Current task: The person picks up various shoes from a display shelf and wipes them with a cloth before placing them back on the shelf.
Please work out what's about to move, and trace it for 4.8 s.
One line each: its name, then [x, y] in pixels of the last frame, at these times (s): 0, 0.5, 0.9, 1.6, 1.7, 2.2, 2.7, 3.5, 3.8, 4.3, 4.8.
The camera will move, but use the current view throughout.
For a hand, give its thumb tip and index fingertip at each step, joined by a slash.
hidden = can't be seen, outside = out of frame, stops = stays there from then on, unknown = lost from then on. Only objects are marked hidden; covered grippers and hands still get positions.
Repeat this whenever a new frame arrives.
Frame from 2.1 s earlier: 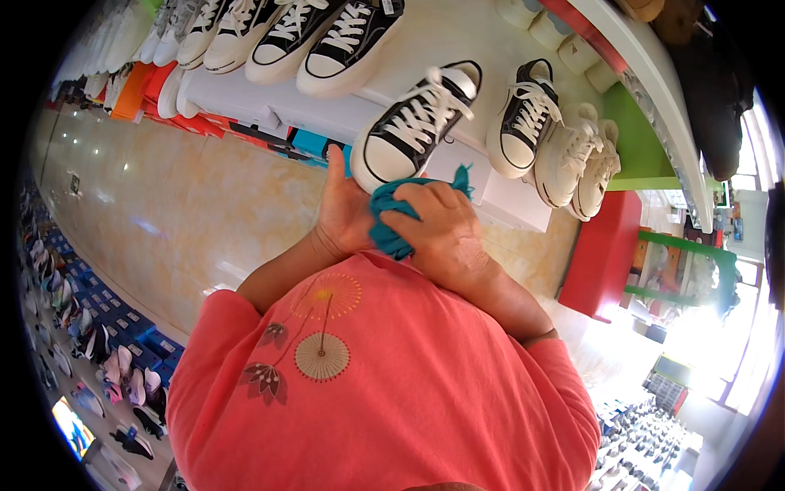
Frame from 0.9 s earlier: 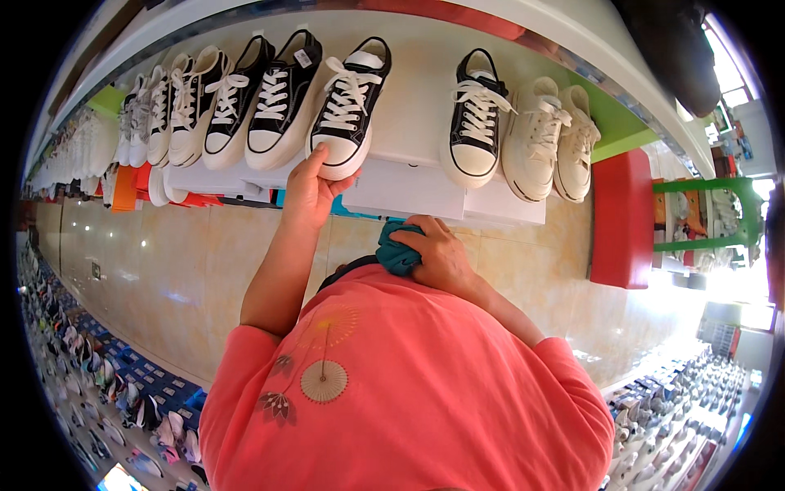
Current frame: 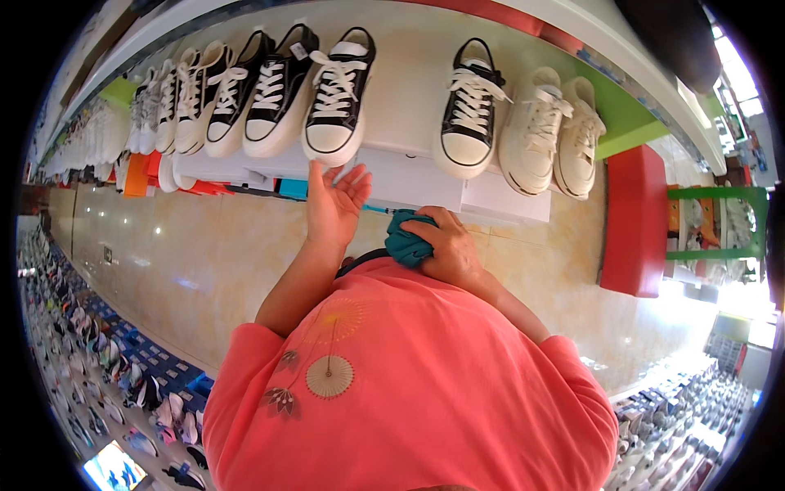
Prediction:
teal cloth: [408, 239] [448, 238] [474, 229] [484, 210] [462, 216] [458, 233] [428, 251] [476, 205] [473, 169] [415, 238] [383, 244]
black sneaker with white laces: [469, 108] [470, 108] [444, 146] [453, 159] [445, 159] [408, 184] [396, 189] [381, 201] [405, 211] [411, 276] [440, 196]
left hand: [319, 159]/[347, 162] [444, 139]/[450, 145] [392, 190]/[411, 186] [404, 178]/[449, 172] [395, 184]/[438, 176] [360, 204]/[410, 191] [367, 240]/[388, 212] [334, 271]/[378, 229] [376, 289]/[376, 231] [399, 293]/[384, 248] [398, 290]/[388, 250]
right hand: [422, 254]/[406, 227] [449, 256]/[450, 226] [470, 241]/[479, 215] [479, 230]/[491, 199] [462, 241]/[466, 207] [458, 248]/[462, 219] [429, 256]/[432, 232] [465, 218]/[477, 187] [470, 172]/[471, 141] [434, 243]/[410, 228] [399, 254]/[382, 243]

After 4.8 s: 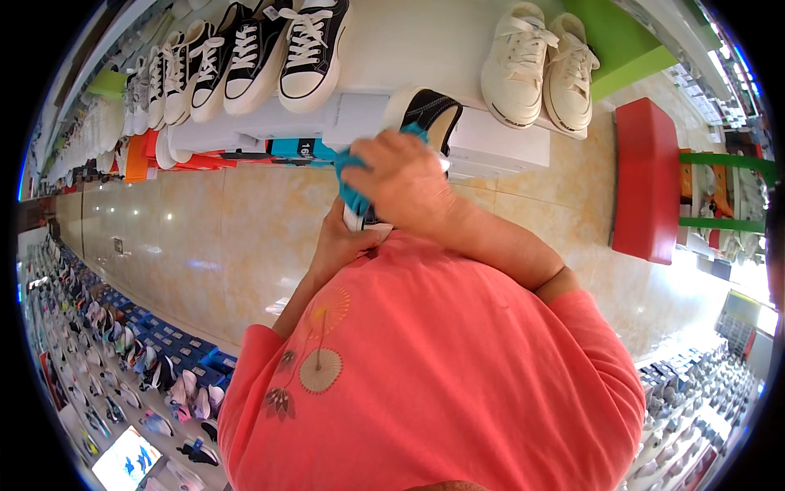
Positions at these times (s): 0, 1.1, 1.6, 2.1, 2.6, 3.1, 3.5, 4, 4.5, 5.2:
teal cloth: [356, 179] [437, 136] [421, 232] [443, 214] [441, 219] [436, 223] [428, 232] [422, 225] [482, 205] [530, 162]
black sneaker with white laces: [417, 129] [402, 173] [403, 127] [387, 96] [386, 86] [374, 46] [379, 45] [378, 43] stops
white sneaker: [515, 65] [515, 65] [515, 65] [515, 65] [515, 65] [515, 65] [515, 65] [515, 65] [515, 65] [494, 97]
left hand: [381, 233]/[371, 193] [363, 188]/[403, 176] [353, 164]/[411, 155] [329, 122]/[403, 104] [359, 137]/[384, 125] [361, 86]/[371, 80] [365, 86]/[371, 77] [357, 83]/[367, 77] [433, 102]/[443, 112] [438, 132]/[459, 123]
right hand: [374, 189]/[354, 178] [440, 150]/[433, 120] [432, 257]/[417, 247] [458, 226]/[444, 205] [453, 226]/[439, 208] [444, 232]/[434, 208] [435, 244]/[427, 218] [434, 237]/[419, 215] [490, 217]/[481, 194] [526, 180]/[535, 153]

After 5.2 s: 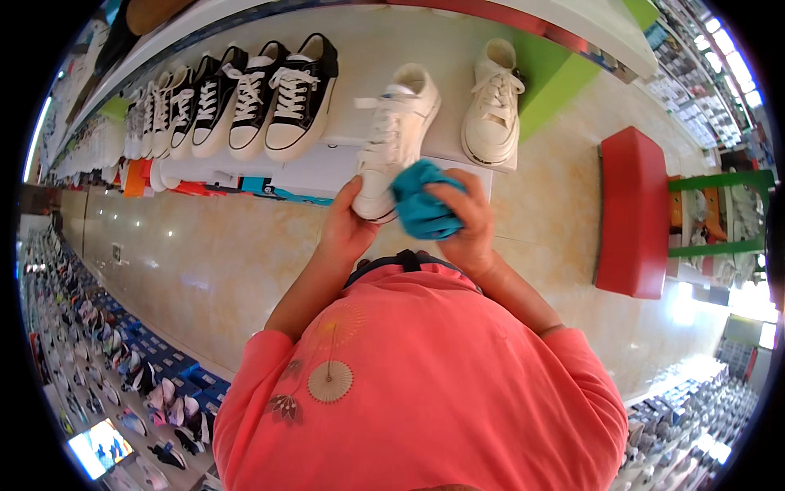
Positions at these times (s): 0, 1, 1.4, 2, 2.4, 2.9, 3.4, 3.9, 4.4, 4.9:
teal cloth: [426, 200] [428, 146] [335, 202] [375, 208] [352, 181] [394, 227] [373, 161] [429, 175] [396, 226] [400, 230]
white sneaker: [392, 139] [352, 214] [346, 234] [364, 159] [386, 129] [367, 148] [371, 149] [358, 142] [355, 104] [357, 100]
left hand: [351, 175]/[375, 166] [323, 274]/[300, 220] [341, 254]/[314, 199] [320, 188]/[358, 173] [333, 183]/[381, 172] [326, 167]/[379, 153] [320, 176]/[367, 164] [326, 180]/[365, 163] [342, 146]/[360, 142] [340, 145]/[354, 142]
right hand: [428, 218]/[423, 190] [430, 137]/[421, 127] [359, 207]/[338, 198] [377, 217]/[367, 193] [363, 193]/[349, 176] [399, 247]/[389, 237] [391, 187]/[372, 163] [439, 191]/[426, 165] [413, 238]/[397, 216] [413, 242]/[398, 221]

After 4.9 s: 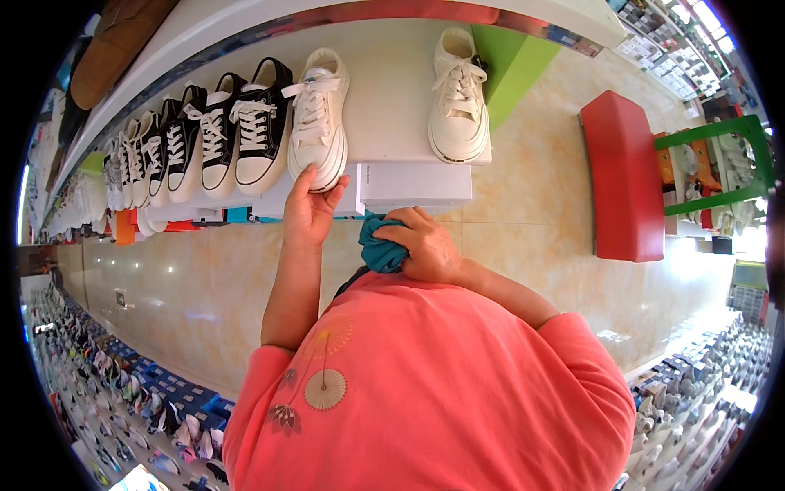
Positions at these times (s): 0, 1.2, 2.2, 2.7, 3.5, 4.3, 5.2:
teal cloth: [383, 243] [463, 219] [477, 161] [404, 223] [395, 242] [417, 189] [438, 233]
white sneaker with black tag: [459, 96] [461, 98] [400, 161] [375, 169] [426, 153] [396, 216] [381, 122]
left hand: [310, 166]/[324, 160] [424, 141]/[439, 157] [345, 208]/[369, 192] [338, 217]/[364, 205] [385, 202]/[421, 198] [369, 258]/[379, 212] [349, 145]/[393, 134]
right hand: [398, 252]/[379, 235] [462, 227]/[469, 205] [488, 179]/[490, 149] [417, 233]/[405, 210] [400, 256]/[387, 237] [433, 200]/[419, 189] [439, 223]/[433, 216]

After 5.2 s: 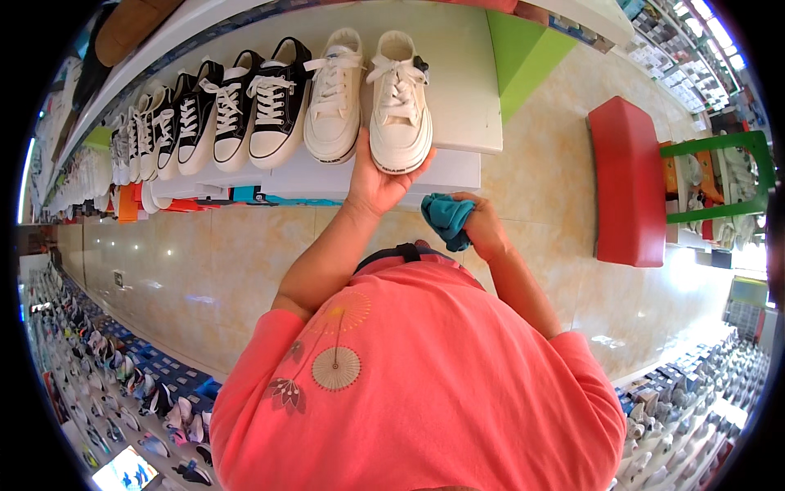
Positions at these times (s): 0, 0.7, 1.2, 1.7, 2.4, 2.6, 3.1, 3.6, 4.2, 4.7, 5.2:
teal cloth: [446, 218] [403, 237] [420, 263] [426, 262] [533, 309] [555, 342] [566, 382] [585, 370] [576, 426] [569, 450] [599, 434]
left hand: [364, 126]/[407, 118] [371, 136]/[383, 132] [375, 134]/[386, 130] [368, 126]/[379, 126] [469, 190]/[462, 194] [537, 240]/[535, 247] [592, 297]/[588, 303] [594, 356]/[593, 348] [580, 424]/[573, 419] [585, 439]/[577, 438] [613, 434]/[613, 431]
right hand: [448, 208]/[442, 202] [425, 241]/[407, 223] [435, 269]/[425, 250] [436, 272]/[434, 250] [530, 318]/[538, 300] [549, 346]/[559, 338] [563, 386]/[571, 380] [585, 379]/[588, 372] [573, 419]/[581, 436] [572, 447]/[570, 452] [604, 434]/[592, 437]

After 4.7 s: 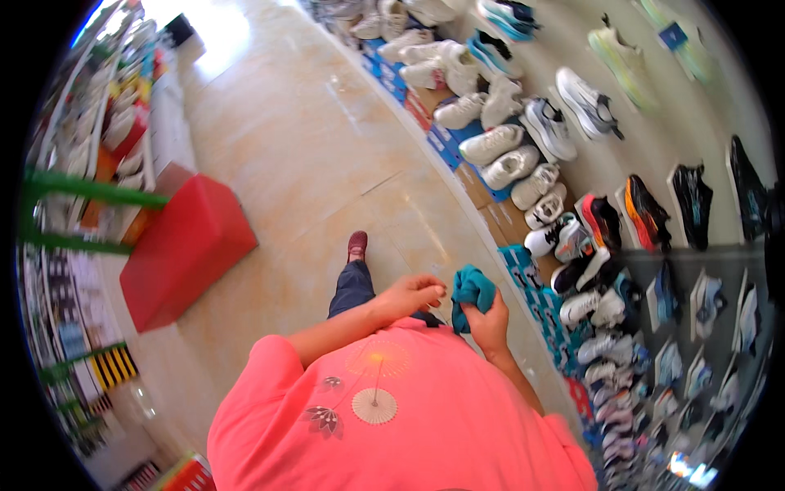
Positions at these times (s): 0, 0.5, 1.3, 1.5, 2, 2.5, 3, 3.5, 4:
teal cloth: [471, 295] [420, 212] [462, 180] [477, 206] [521, 266] [553, 355] [519, 441] outside outside
left hand: [439, 288]/[444, 292] [404, 175]/[398, 186] [465, 159]/[463, 164] [488, 182]/[484, 187] [538, 231]/[533, 233] [585, 329]/[582, 326] [547, 410]/[545, 406] [486, 489]/[484, 488] outside
right hand: [462, 299]/[474, 280] [413, 217]/[432, 213] [452, 190]/[459, 180] [464, 210]/[473, 202] [509, 266]/[513, 264] [551, 351]/[551, 350] [524, 442]/[521, 441] outside outside

